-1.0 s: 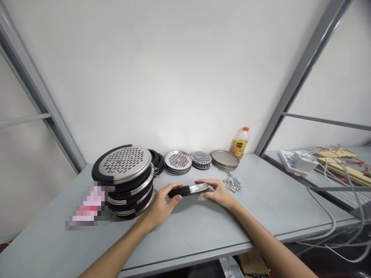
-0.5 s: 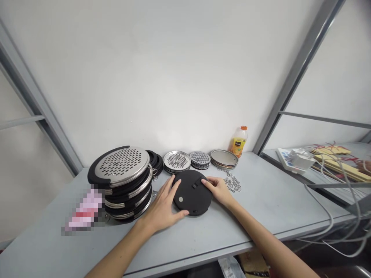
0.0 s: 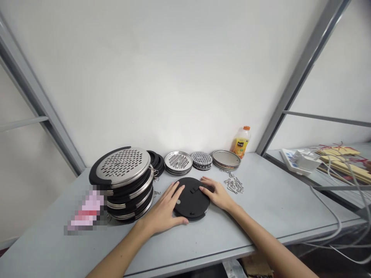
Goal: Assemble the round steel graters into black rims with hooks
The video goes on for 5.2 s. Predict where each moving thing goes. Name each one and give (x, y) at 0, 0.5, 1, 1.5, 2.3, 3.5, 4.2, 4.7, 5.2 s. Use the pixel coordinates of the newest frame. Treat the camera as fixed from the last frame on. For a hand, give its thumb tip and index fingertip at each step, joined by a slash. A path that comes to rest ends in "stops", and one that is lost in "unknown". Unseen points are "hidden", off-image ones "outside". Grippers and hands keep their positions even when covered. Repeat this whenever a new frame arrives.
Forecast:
round steel grater with black rim: (191, 198) (190, 199) (189, 197) (188, 197) (189, 210) (188, 205) (190, 201) stops
small metal hook: hidden hidden hidden hidden (220, 178) (189, 168) (189, 173) (181, 179) (181, 177)
left hand: (186, 222)/(184, 186) (186, 224)/(186, 192) (183, 217)/(180, 184) (186, 220)/(187, 197) (187, 222)/(191, 203) (190, 221)/(190, 195) (193, 199)/(188, 178) (177, 179)/(180, 180) (179, 183)/(179, 177)
right hand: (200, 187)/(197, 182) (199, 190)/(196, 180) (200, 191)/(196, 184) (216, 180)/(211, 175) (222, 179)/(221, 176) (190, 169)/(186, 170) (191, 175)/(185, 170) (186, 181)/(180, 178) (188, 179)/(182, 177)

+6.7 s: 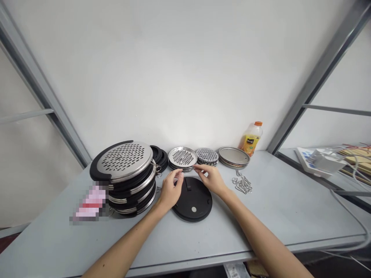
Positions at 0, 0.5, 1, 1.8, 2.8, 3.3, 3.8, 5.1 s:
small metal hook: (187, 169) (186, 175) (185, 175) (186, 176) (187, 177) (188, 176) hidden hidden
left hand: (182, 175)/(184, 171) (188, 187)/(185, 174) (188, 188)/(184, 175) (189, 183)/(186, 176) (189, 183)/(188, 178) (190, 183)/(187, 176) (188, 183)/(186, 180) (189, 182)/(186, 182)
right hand: (197, 170)/(191, 166) (193, 177)/(187, 175) (193, 177)/(186, 174) (193, 178)/(185, 176) (192, 177)/(185, 177) (191, 178)/(184, 178) (192, 178)/(184, 178) (191, 179)/(185, 182)

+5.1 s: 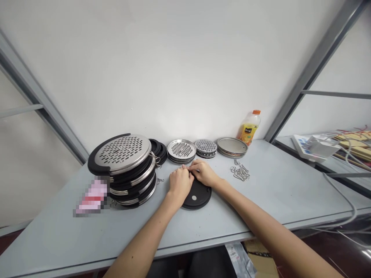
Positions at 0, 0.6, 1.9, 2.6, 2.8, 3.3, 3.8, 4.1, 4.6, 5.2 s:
round steel grater with black rim: (193, 188) (193, 189) (191, 188) (193, 189) (193, 189) (194, 188) (194, 189) (192, 189) (192, 185) (185, 175)
left hand: (189, 173)/(186, 172) (188, 173)/(185, 169) (188, 172)/(186, 164) (189, 174)/(187, 168) (189, 173)/(186, 170) (190, 173)/(187, 170) (190, 174)/(189, 166) (192, 173)/(190, 161) (191, 211)/(195, 189) (167, 177)/(175, 167)
right hand: (190, 169)/(185, 173) (191, 169)/(185, 173) (192, 168)/(185, 166) (193, 170)/(185, 171) (193, 170)/(185, 172) (194, 171)/(188, 175) (194, 168)/(189, 166) (194, 165)/(190, 166) (194, 163)/(191, 167) (196, 168)/(192, 160)

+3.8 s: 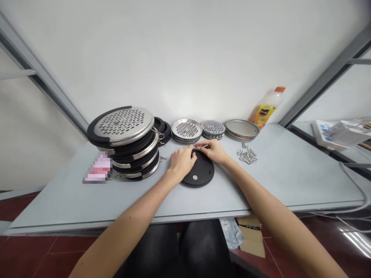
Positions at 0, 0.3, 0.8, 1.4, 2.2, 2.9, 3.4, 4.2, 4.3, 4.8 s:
round steel grater with black rim: (196, 168) (195, 167) (195, 164) (188, 153) (193, 156) (193, 151) (192, 153) (195, 158) (194, 156) (192, 149)
small metal hook: (195, 148) (193, 145) hidden hidden hidden (208, 158) (208, 166) (211, 174) (211, 172) (208, 156)
left hand: (193, 153)/(193, 146) (196, 152)/(194, 140) (192, 187)/(198, 168) (170, 153)/(179, 145) (178, 167)/(187, 160) (179, 160)/(178, 154) (179, 163)/(183, 153) (184, 171)/(190, 155) (183, 170)/(190, 156) (180, 159)/(181, 150)
right hand: (198, 148)/(193, 146) (198, 145)/(194, 146) (198, 143)/(195, 147) (201, 147)/(197, 139) (205, 132)/(196, 145) (206, 153)/(198, 149) (210, 148)/(197, 138) (212, 149)/(197, 133) (211, 146)/(196, 133) (208, 153)/(195, 138)

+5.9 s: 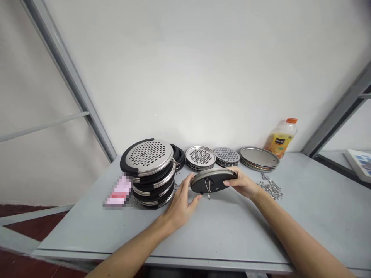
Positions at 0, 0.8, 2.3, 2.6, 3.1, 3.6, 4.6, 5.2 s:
round steel grater with black rim: (213, 181) (219, 181) (218, 182) (218, 182) (220, 179) (217, 188) (209, 191) (208, 190)
left hand: (198, 195)/(193, 173) (192, 206)/(201, 193) (150, 191)/(151, 169) (155, 197)/(158, 177) (159, 214)/(176, 206) (199, 190)/(208, 177) (206, 214)/(207, 187) (204, 202)/(202, 182)
right hand: (223, 184)/(218, 178) (228, 183)/(219, 175) (226, 185)/(219, 177) (226, 185)/(218, 176) (224, 182)/(216, 173) (216, 195)/(209, 182) (215, 199)/(210, 183) (213, 193)/(207, 178)

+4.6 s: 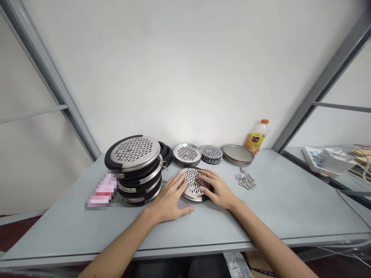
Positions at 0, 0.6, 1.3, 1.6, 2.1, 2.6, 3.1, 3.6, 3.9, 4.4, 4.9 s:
round steel grater with black rim: (194, 185) (193, 184) (192, 183) (187, 182) (193, 179) stops
plain round steel plate: (238, 153) (238, 153) (238, 153) (238, 153) (238, 153) (238, 153) (239, 152) (245, 145) (217, 151) (195, 179) (192, 180)
left hand: (191, 207)/(192, 182) (190, 196)/(189, 177) (191, 198)/(193, 181) (187, 193)/(188, 180) (189, 180)/(198, 173) (197, 190)/(200, 178) (194, 185)/(195, 176) (192, 188)/(191, 178) (192, 183)/(185, 161) (183, 191)/(189, 188) (187, 198)/(191, 190)
right hand: (200, 193)/(196, 178) (198, 187)/(193, 173) (208, 174)/(205, 165) (209, 165)/(205, 164) (195, 162)/(192, 162) (228, 156)/(227, 151) (235, 158)/(232, 158) (259, 143)/(254, 143) (235, 146)/(229, 147) (214, 180)/(210, 179) (234, 172)/(237, 172)

